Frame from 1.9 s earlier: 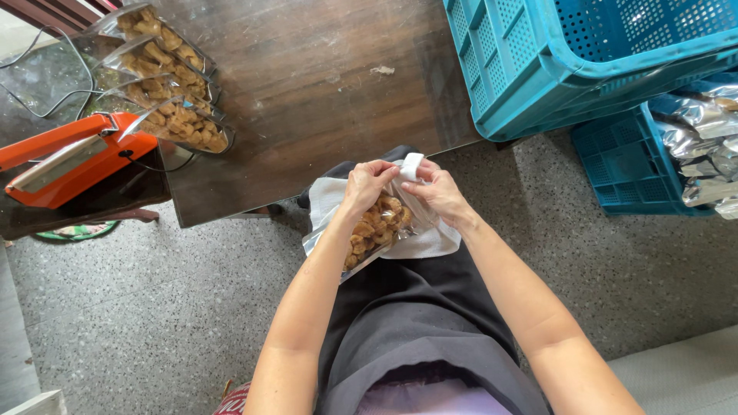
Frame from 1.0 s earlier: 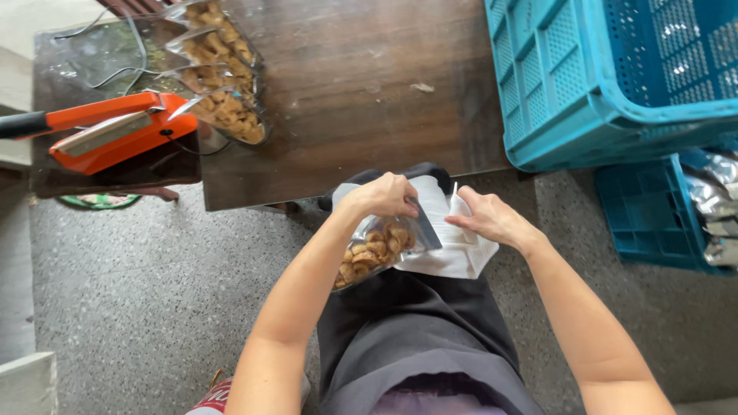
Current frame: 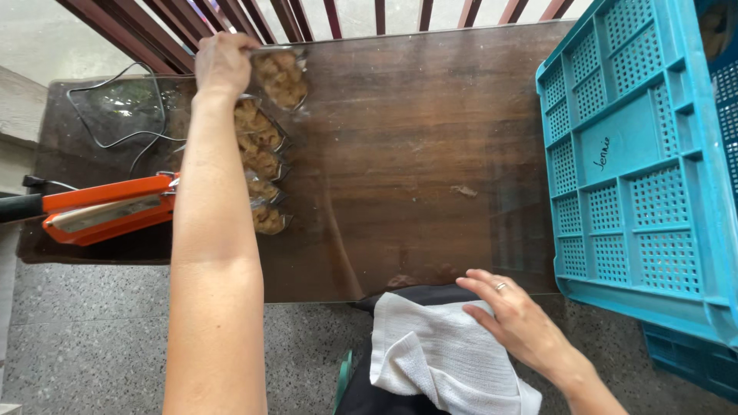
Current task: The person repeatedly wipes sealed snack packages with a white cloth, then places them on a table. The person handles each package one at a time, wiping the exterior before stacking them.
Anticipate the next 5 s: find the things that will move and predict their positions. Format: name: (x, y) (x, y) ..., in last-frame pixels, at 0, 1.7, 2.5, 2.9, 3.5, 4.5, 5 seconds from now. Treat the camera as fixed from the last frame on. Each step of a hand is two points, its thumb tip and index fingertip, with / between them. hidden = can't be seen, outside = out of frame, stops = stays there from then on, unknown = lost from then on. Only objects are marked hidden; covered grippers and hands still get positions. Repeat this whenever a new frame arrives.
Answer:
white cloth: (444, 355) (444, 355) (458, 359) (600, 400) (545, 372) outside (483, 344)
clear and foil snack pouch: (280, 78) (263, 97) (263, 97) (263, 97) (263, 97) hidden hidden
clear and foil snack pouch: hidden hidden (450, 344) (439, 335) (432, 329) (434, 337) (406, 345)
left hand: (246, 47)/(257, 44) outside (382, 335)/(401, 329) (377, 334)/(394, 328) (374, 330)/(388, 320) (377, 335)/(391, 326) (382, 348)/(385, 328)

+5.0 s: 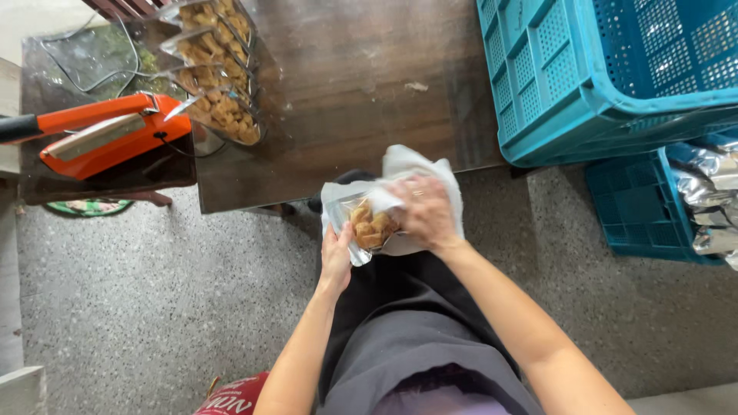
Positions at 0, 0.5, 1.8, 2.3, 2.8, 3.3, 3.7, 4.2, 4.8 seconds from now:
white cloth: (424, 184) (424, 191) (413, 175) (467, 190) (481, 196) (421, 197) (460, 219) (421, 173) (464, 208)
clear and foil snack pouch: (369, 219) (370, 239) (373, 232) (363, 247) (395, 205) (385, 212) (393, 209) (383, 222) (389, 243)
left hand: (347, 221)/(349, 209) (360, 227)/(362, 217) (346, 269)/(349, 263) (370, 209)/(381, 199) (369, 233)/(382, 226) (356, 244)/(362, 238) (359, 242)/(367, 236) (356, 245)/(364, 240) (424, 208)/(441, 203)
right hand: (397, 208)/(395, 186) (392, 230)/(380, 209) (394, 187)/(394, 185) (520, 144)/(485, 137) (543, 173)/(507, 160) (386, 248)/(369, 220) (481, 223)/(454, 219) (411, 187)/(407, 172) (498, 186)/(471, 181)

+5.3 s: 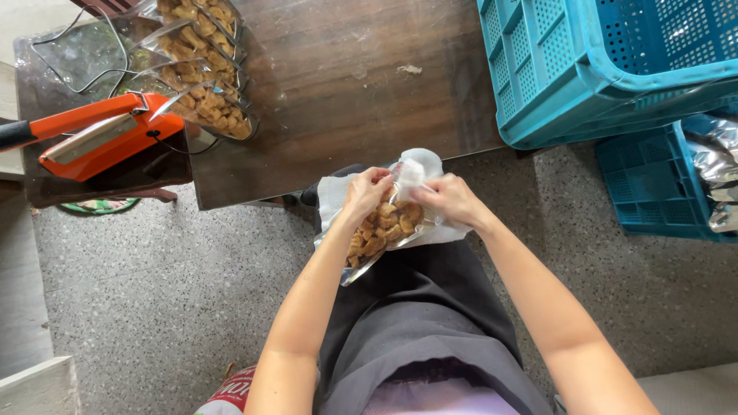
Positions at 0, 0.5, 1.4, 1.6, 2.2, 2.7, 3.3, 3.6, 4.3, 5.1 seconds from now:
white cloth: (424, 190) (437, 206) (478, 195) (471, 206) (426, 205) (440, 212) (444, 226) (448, 228) (411, 211) (411, 211)
clear and foil snack pouch: (381, 227) (382, 220) (387, 219) (388, 219) (389, 222) (391, 226) (384, 221) (384, 222) (341, 182) (213, 137)
left hand: (392, 178)/(389, 173) (399, 172)/(398, 171) (423, 170)/(407, 165) (432, 176)/(413, 168) (421, 177)/(412, 161) (410, 174)/(409, 172) (411, 170)/(408, 172) (412, 172)/(410, 173) (319, 138)/(330, 125) (175, 128)/(181, 118)
right hand: (415, 195)/(420, 199) (441, 221)/(442, 227) (520, 183)/(501, 179) (489, 183)/(481, 176) (422, 188)/(432, 182) (419, 180)/(415, 179) (441, 227)/(451, 225) (441, 224)/(454, 218) (363, 138)/(341, 129) outside

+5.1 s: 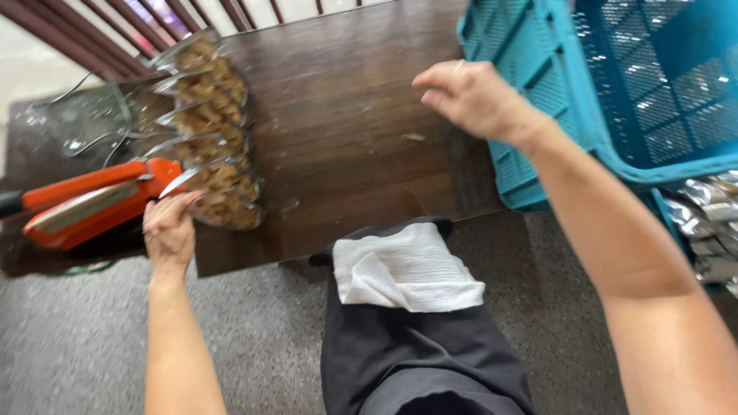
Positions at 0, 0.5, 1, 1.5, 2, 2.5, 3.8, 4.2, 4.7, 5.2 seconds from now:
white cloth: (404, 271) (404, 271) (404, 271) (404, 271) (404, 271) (428, 290) (442, 305) (418, 271) (468, 261) (404, 271)
clear and foil snack pouch: hidden hidden outside outside (481, 138) (389, 260) (395, 270) (368, 286) (386, 262) (363, 320)
left hand: (190, 205)/(197, 195) (281, 155)/(274, 125) (554, 41)/outside (588, 10)/outside (443, 105)/(440, 98) (330, 269)/(349, 261) (351, 283)/(355, 270) (356, 288)/(358, 272) (345, 288)/(345, 276) (354, 341)/(353, 341)
right hand: (431, 97)/(424, 81) outside outside outside (564, 106)/(565, 70) (463, 252)/(460, 265) (452, 225)/(451, 221) (361, 310)/(355, 282) (519, 211)/(493, 199) (373, 316)/(363, 290)

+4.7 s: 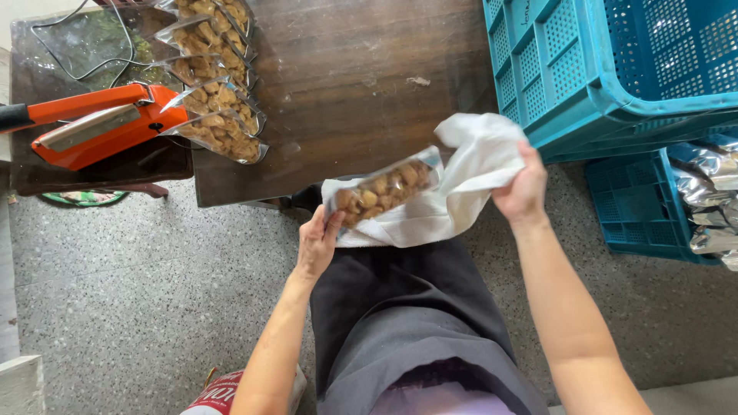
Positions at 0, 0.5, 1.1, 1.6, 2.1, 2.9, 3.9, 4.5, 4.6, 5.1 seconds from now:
white cloth: (464, 179) (401, 194) (410, 201) (415, 203) (423, 191) (461, 200) (441, 205) (437, 200) (445, 204) (474, 208)
clear and foil snack pouch: (384, 191) (359, 248) (353, 223) (363, 226) (369, 221) (368, 221) (381, 218) (383, 220) (384, 219) (390, 221)
left hand: (343, 214)/(343, 203) (348, 266)/(347, 265) (354, 248)/(350, 247) (344, 237)/(346, 239) (348, 239)/(347, 244) (412, 197)/(426, 182) (401, 171)/(396, 174) (400, 174)/(397, 175) (403, 174)/(399, 174) (436, 181)/(415, 176)
right hand: (520, 146)/(495, 135) (369, 242)/(360, 217) (375, 248)/(359, 220) (451, 231)/(437, 230) (395, 207)/(392, 185) (479, 185)/(465, 176) (436, 219)/(437, 219) (430, 212)/(431, 207) (442, 222)/(442, 220) (499, 188)/(487, 183)

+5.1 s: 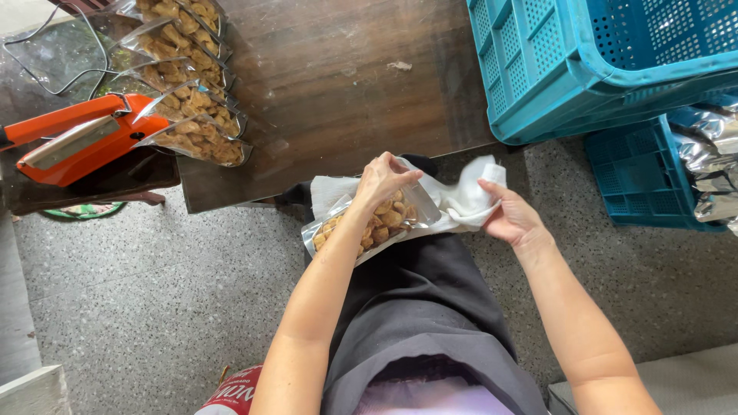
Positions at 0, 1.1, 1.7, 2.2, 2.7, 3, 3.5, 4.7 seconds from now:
white cloth: (459, 202) (433, 204) (428, 203) (416, 188) (415, 192) (414, 192) (409, 188) (418, 204)
clear and foil snack pouch: (375, 219) (376, 220) (370, 230) (369, 237) (372, 231) stops
left hand: (419, 175)/(399, 170) (415, 175)/(405, 171) (404, 182)/(397, 181) stops
right hand: (484, 177)/(473, 173) (421, 187)/(427, 181) (419, 186)/(421, 193) (403, 199)/(411, 191) (417, 187)/(412, 179) (416, 188)/(411, 181) (411, 191)/(414, 183) (410, 194)/(408, 176)

